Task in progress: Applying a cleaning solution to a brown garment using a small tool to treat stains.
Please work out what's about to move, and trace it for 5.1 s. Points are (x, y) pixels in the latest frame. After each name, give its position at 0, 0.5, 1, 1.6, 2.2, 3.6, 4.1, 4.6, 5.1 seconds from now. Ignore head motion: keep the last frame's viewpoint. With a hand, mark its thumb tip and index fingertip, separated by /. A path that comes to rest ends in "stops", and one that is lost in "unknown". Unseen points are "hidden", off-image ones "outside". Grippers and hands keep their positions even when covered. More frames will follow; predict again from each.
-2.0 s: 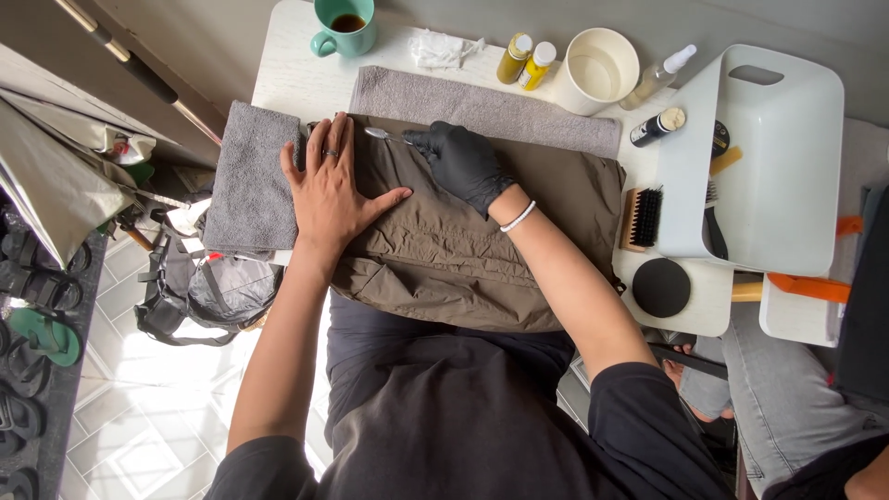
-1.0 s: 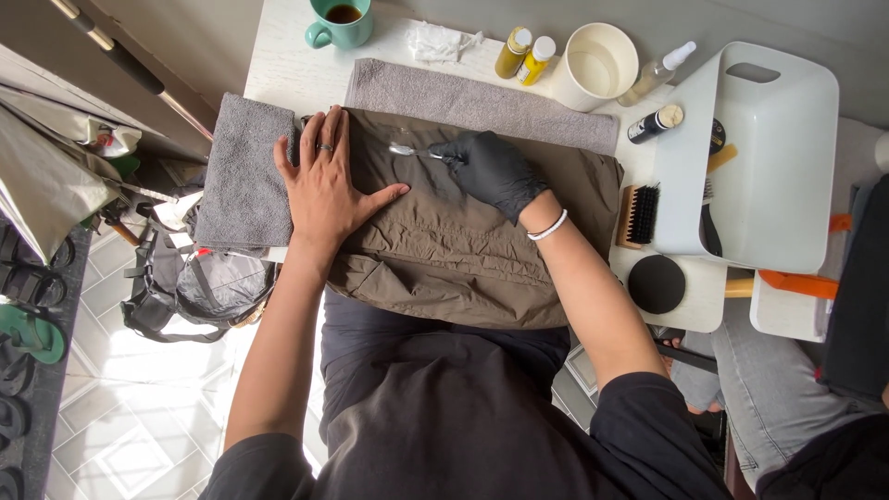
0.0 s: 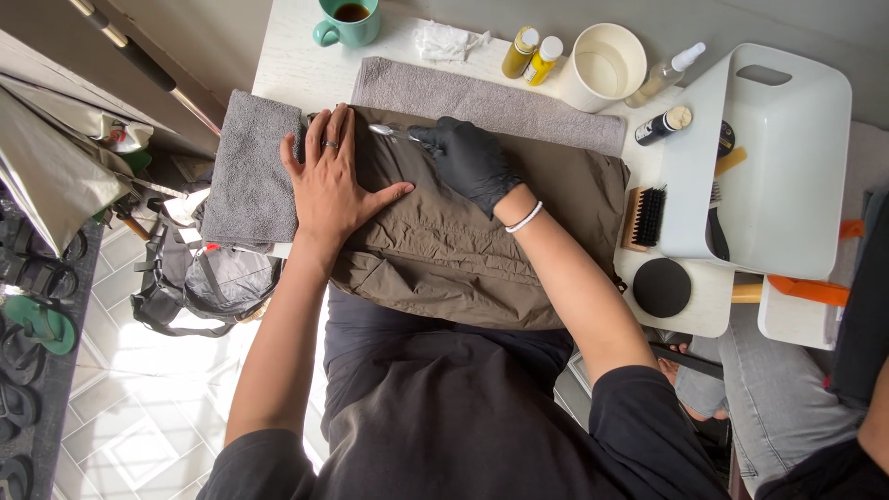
small clear toothbrush: (401, 135) (442, 139) (390, 137) (595, 61) (600, 71) (371, 143) (375, 149) (377, 138) (387, 133)
left hand: (411, 190)/(350, 113) (408, 189)/(350, 112) (339, 160)/(337, 114) (346, 131)/(321, 108) (359, 109)/(357, 115) (334, 112)/(345, 104) stops
right hand: (436, 146)/(412, 139) (471, 157)/(457, 146) (403, 145)/(396, 144) (610, 91)/(605, 68) (623, 91)/(613, 105) (398, 148)/(384, 137) (402, 153)/(383, 141) (414, 149)/(399, 137) (418, 142)/(405, 133)

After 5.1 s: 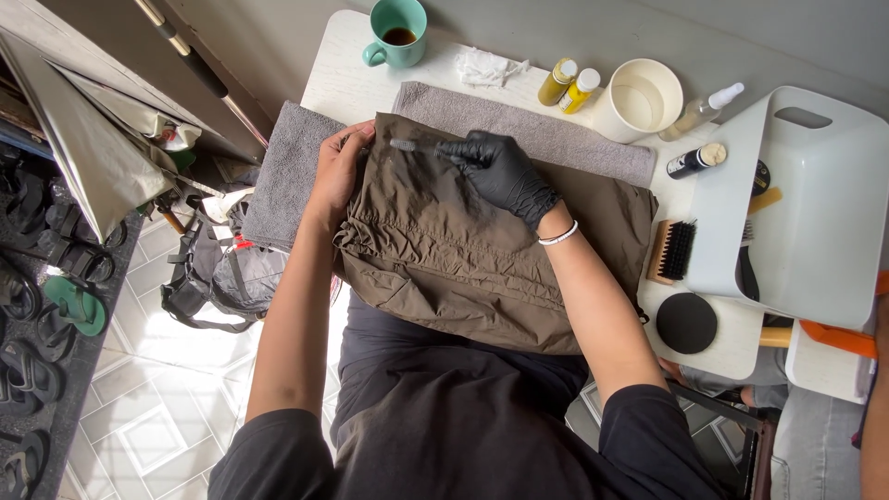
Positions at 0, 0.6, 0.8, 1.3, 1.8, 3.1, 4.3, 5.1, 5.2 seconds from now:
small clear toothbrush: (424, 149) (432, 138) (431, 139) (413, 140) (412, 138) (399, 133) (402, 139) (509, 88) (602, 81)
left hand: (376, 128)/(386, 120) (371, 131)/(382, 122) (371, 132)/(382, 123) (371, 132)/(385, 122) (368, 133)/(383, 122) (367, 120)/(386, 130) (358, 125)/(379, 120) stops
right hand: (452, 159)/(441, 150) (456, 150)/(444, 139) (452, 148)/(443, 137) (436, 152)/(426, 144) (438, 153)/(428, 144) (437, 147)/(418, 136) (438, 150)/(421, 150) (521, 100)/(510, 81) (610, 92)/(605, 72)

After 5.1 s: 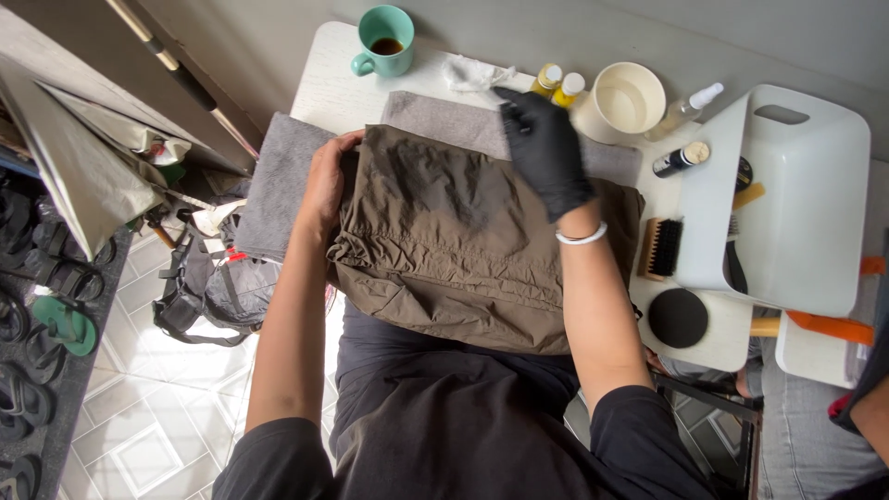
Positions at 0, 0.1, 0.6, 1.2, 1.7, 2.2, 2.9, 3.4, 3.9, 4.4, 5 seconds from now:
small clear toothbrush: (492, 94) (582, 85) (609, 100) (629, 99) (400, 160) (386, 153) (380, 172) (394, 174) (398, 191) (404, 183) (391, 177)
left hand: (346, 140)/(378, 133) (346, 141)/(374, 131) (340, 136)/(372, 130) (348, 139)/(383, 134) (352, 137)/(373, 128) (345, 138)/(366, 129) (343, 136)/(367, 132) (347, 139)/(372, 131) (344, 136)/(362, 119) (369, 219)/(336, 197) (336, 202)/(338, 200)
right hand: (504, 106)/(493, 88) (591, 95)/(585, 75) (635, 120)/(621, 114) (649, 115)/(639, 113) (426, 173)/(416, 156) (423, 169)/(404, 155) (427, 186)/(395, 168) (430, 187)/(410, 173) (427, 199)/(412, 188) (428, 192)/(419, 180) (422, 188)/(405, 173)

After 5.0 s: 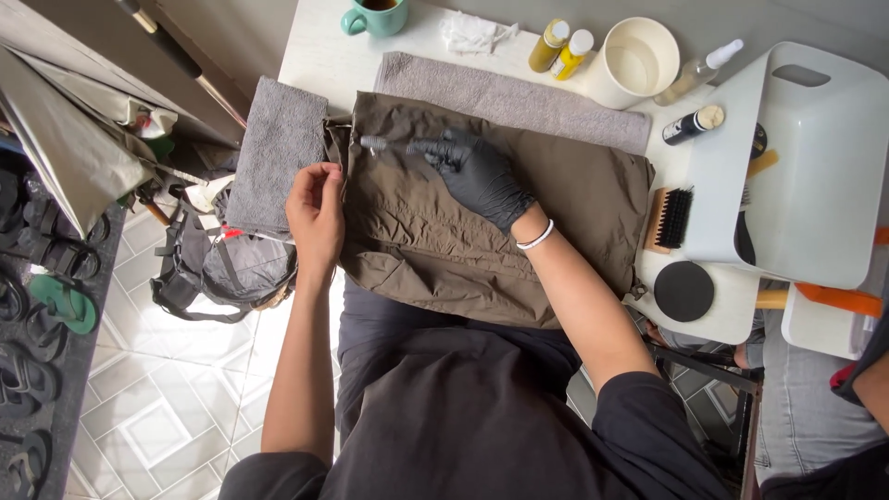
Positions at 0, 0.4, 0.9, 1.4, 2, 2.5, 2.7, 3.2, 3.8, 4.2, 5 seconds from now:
small clear toothbrush: (393, 144) (386, 135) (398, 167) (410, 154) (419, 155) (427, 164) (431, 161) (438, 177) (444, 180) (432, 174) (408, 124)
right hand: (426, 157)/(408, 141) (418, 145)/(401, 133) (423, 170)/(410, 162) (441, 158)/(428, 153) (452, 165)/(437, 154) (457, 171)/(441, 160) (462, 170)/(448, 160) (460, 181)/(450, 173) (467, 186)/(458, 177) (456, 178)/(443, 167) (433, 132)/(420, 124)

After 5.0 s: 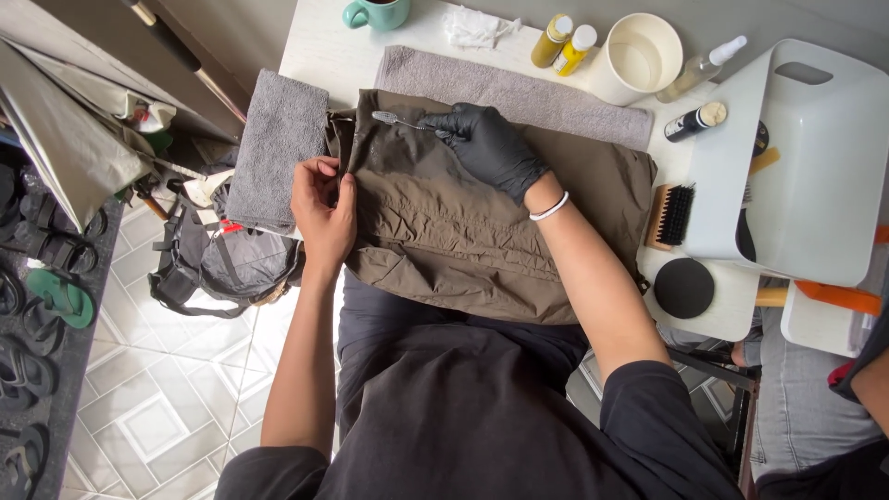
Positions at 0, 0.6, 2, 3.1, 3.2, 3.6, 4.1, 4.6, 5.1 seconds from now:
small clear toothbrush: (406, 122) (428, 144) (633, 69) (452, 127) (455, 129) (457, 127) (449, 119) (450, 108) (454, 108)
left hand: (345, 173)/(330, 174) (344, 173)/(330, 174) (342, 177)/(335, 176) (366, 97)/(373, 104) (364, 99)/(371, 105) (360, 100)/(370, 102) stops
right hand: (431, 130)/(418, 122) (454, 146)/(441, 141) (661, 90)/(644, 85) (481, 136)/(468, 126) (483, 133)/(469, 126) (487, 135)/(474, 125) (474, 125)/(464, 120) (476, 114)/(466, 106) (483, 115)/(469, 106)

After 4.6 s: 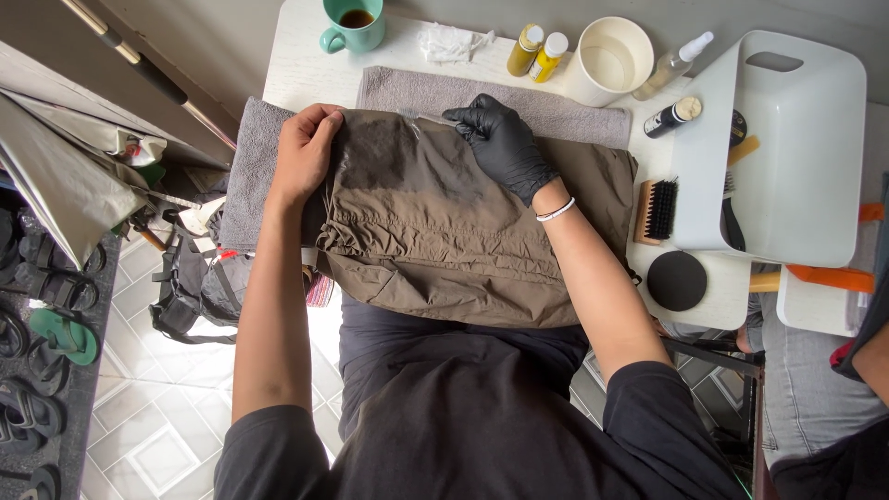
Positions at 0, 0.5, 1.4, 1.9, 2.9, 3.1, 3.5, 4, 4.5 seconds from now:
small clear toothbrush: (432, 119) (435, 119) (412, 119) (407, 125) (426, 123) (383, 120) (403, 129) (412, 129) (402, 129)
right hand: (458, 124)/(447, 116) (464, 125)/(450, 117) (438, 128)/(427, 120) (433, 130)/(425, 124) (454, 128)/(441, 122) (417, 131)/(400, 122) (434, 136)/(416, 126) (440, 135)/(426, 129) (436, 137)/(417, 128)

